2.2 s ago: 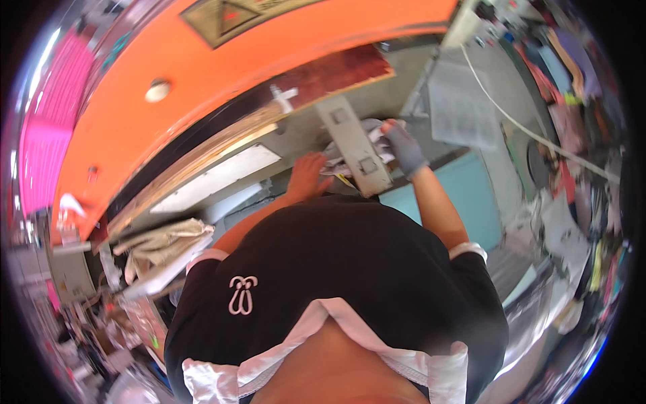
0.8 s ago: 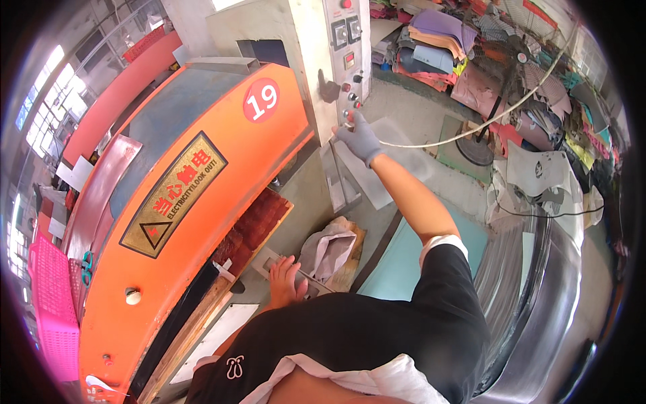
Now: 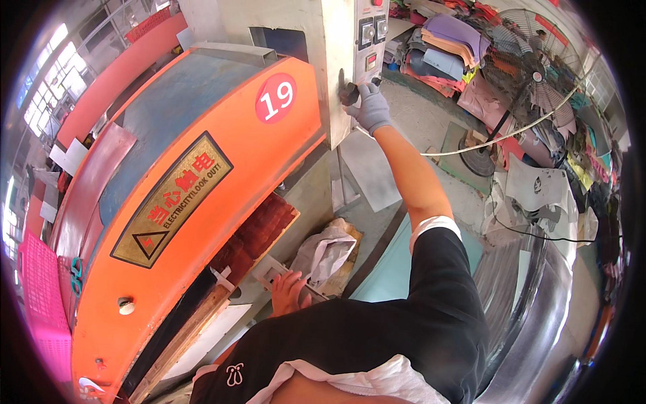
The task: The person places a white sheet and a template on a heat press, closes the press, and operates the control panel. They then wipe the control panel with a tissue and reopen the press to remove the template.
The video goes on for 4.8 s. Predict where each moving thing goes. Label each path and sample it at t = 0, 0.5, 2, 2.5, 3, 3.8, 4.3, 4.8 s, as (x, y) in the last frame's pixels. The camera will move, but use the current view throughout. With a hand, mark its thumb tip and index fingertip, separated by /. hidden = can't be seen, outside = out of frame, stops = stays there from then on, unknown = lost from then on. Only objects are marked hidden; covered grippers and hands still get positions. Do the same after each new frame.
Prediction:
right hand: (347, 108)/(357, 85) (342, 92)/(354, 101) (348, 90)/(361, 91) (341, 99)/(355, 86) (339, 98)/(356, 86) (340, 91)/(356, 88) stops

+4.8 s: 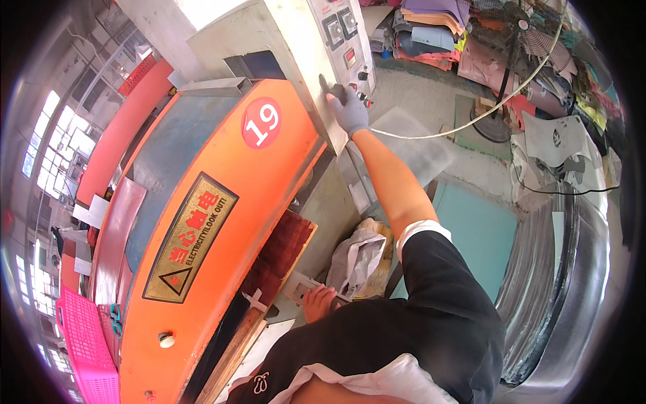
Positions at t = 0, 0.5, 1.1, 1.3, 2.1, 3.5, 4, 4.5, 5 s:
left hand: (338, 303)/(333, 292) (336, 301)/(332, 289) (335, 299)/(332, 287) (335, 298)/(331, 286) (336, 297)/(331, 284) (334, 322)/(340, 314) (338, 322)/(348, 320) (346, 318)/(352, 326) (288, 359)/(301, 360)
right hand: (329, 97)/(343, 88) (351, 87)/(348, 88) (440, 149)/(389, 137) (420, 175)/(378, 172) (381, 255)/(366, 256) (361, 277)/(301, 284) (359, 301)/(302, 285) (348, 310)/(303, 288) (256, 358)/(241, 345)

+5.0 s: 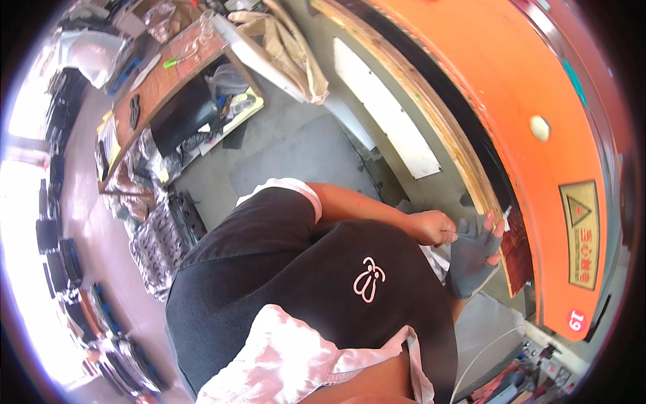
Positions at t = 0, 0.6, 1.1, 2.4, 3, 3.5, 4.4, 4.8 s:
left hand: (454, 239)/(442, 245) (382, 183)/(384, 190) (278, 192)/(276, 201) (343, 270)/(340, 267) (327, 249)/(328, 259) (326, 252)/(319, 263) (319, 266)/(323, 266) (311, 251)/(313, 252)
right hand: (503, 257)/(502, 218) (413, 137)/(415, 105) (422, 165)/(433, 159) (351, 272)/(381, 280) (313, 280)/(338, 297) (347, 290)/(379, 304) (348, 282)/(378, 290) (334, 276)/(362, 291)

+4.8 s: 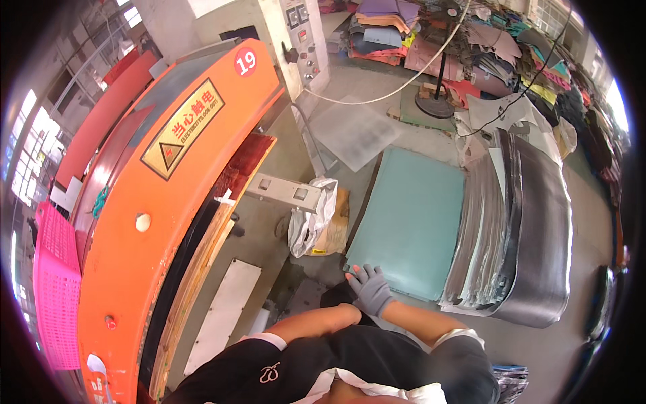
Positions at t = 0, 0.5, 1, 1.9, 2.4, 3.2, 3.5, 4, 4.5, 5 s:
white tissue: hidden hidden hidden hidden hidden hidden hidden hidden (235, 396) (184, 373)
left hand: (357, 326)/(360, 322) (346, 329)/(350, 326) (345, 330)/(349, 328) (285, 312)/(287, 305) (271, 387)/(271, 385) outside outside (340, 401)/(342, 395) (241, 396)/(233, 383) (166, 377)/(159, 353)
right hand: (356, 302)/(352, 273) (359, 280)/(371, 257) (359, 283)/(371, 272) (368, 268)/(379, 260) (351, 249)/(360, 232) (351, 260)/(356, 239) (338, 257)/(337, 243) (343, 252)/(345, 237) (303, 268)/(301, 255) (211, 364)/(183, 359)

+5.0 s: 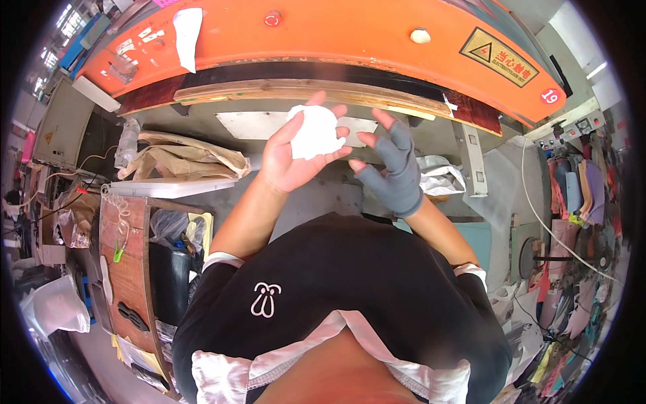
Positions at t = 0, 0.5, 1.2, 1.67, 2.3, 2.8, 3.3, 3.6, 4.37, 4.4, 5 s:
white tissue: (315, 132) (338, 144) (345, 150) (378, 142) (479, 118) (499, 129) (579, 161) (562, 126) (556, 131) stops
left hand: (295, 110)/(322, 93) (327, 124)/(354, 111) (334, 163)/(345, 136) (377, 151)/(373, 120) (454, 127)/(476, 107) (480, 151)/(496, 142) (460, 156)/(471, 146) (462, 140)/(471, 130) (504, 42)/(508, 37) (504, 39)/(508, 34) (501, 29)/(499, 20)
right hand: (356, 164)/(362, 133) (356, 162)/(360, 152) (387, 137)/(379, 134) (390, 130)/(380, 121) (490, 116)/(477, 110) (510, 134)/(502, 126) (580, 164)/(577, 160) (556, 125)/(556, 124) (558, 134)/(553, 128) stops

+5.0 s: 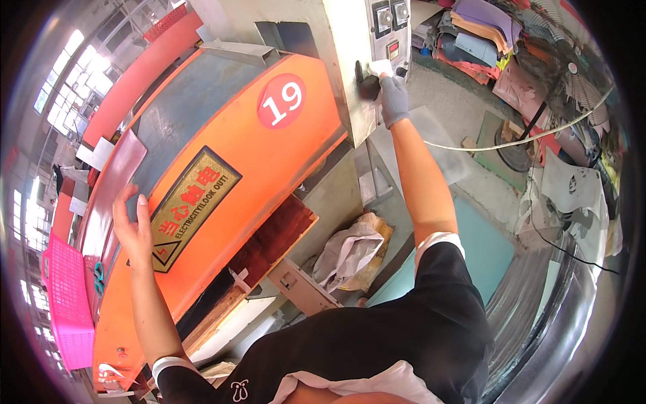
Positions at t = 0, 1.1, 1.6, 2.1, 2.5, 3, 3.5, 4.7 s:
white tissue: (381, 70) (379, 70) (372, 78) (371, 86) (382, 94) (364, 116) (386, 72) (375, 75)
left hand: (138, 198)/(131, 188) (141, 197)/(135, 193) (138, 199)/(135, 194) (137, 200)/(135, 197) (139, 199)/(137, 196) (136, 200)/(135, 194) (136, 201)/(134, 197) (139, 203)/(140, 201)
right hand: (386, 78)/(377, 78) (377, 80)/(372, 78) (364, 104)/(360, 92) (373, 107)/(365, 93) (391, 86)/(385, 81) (381, 105)/(374, 101) (357, 85)/(376, 76) (380, 77)/(371, 78)

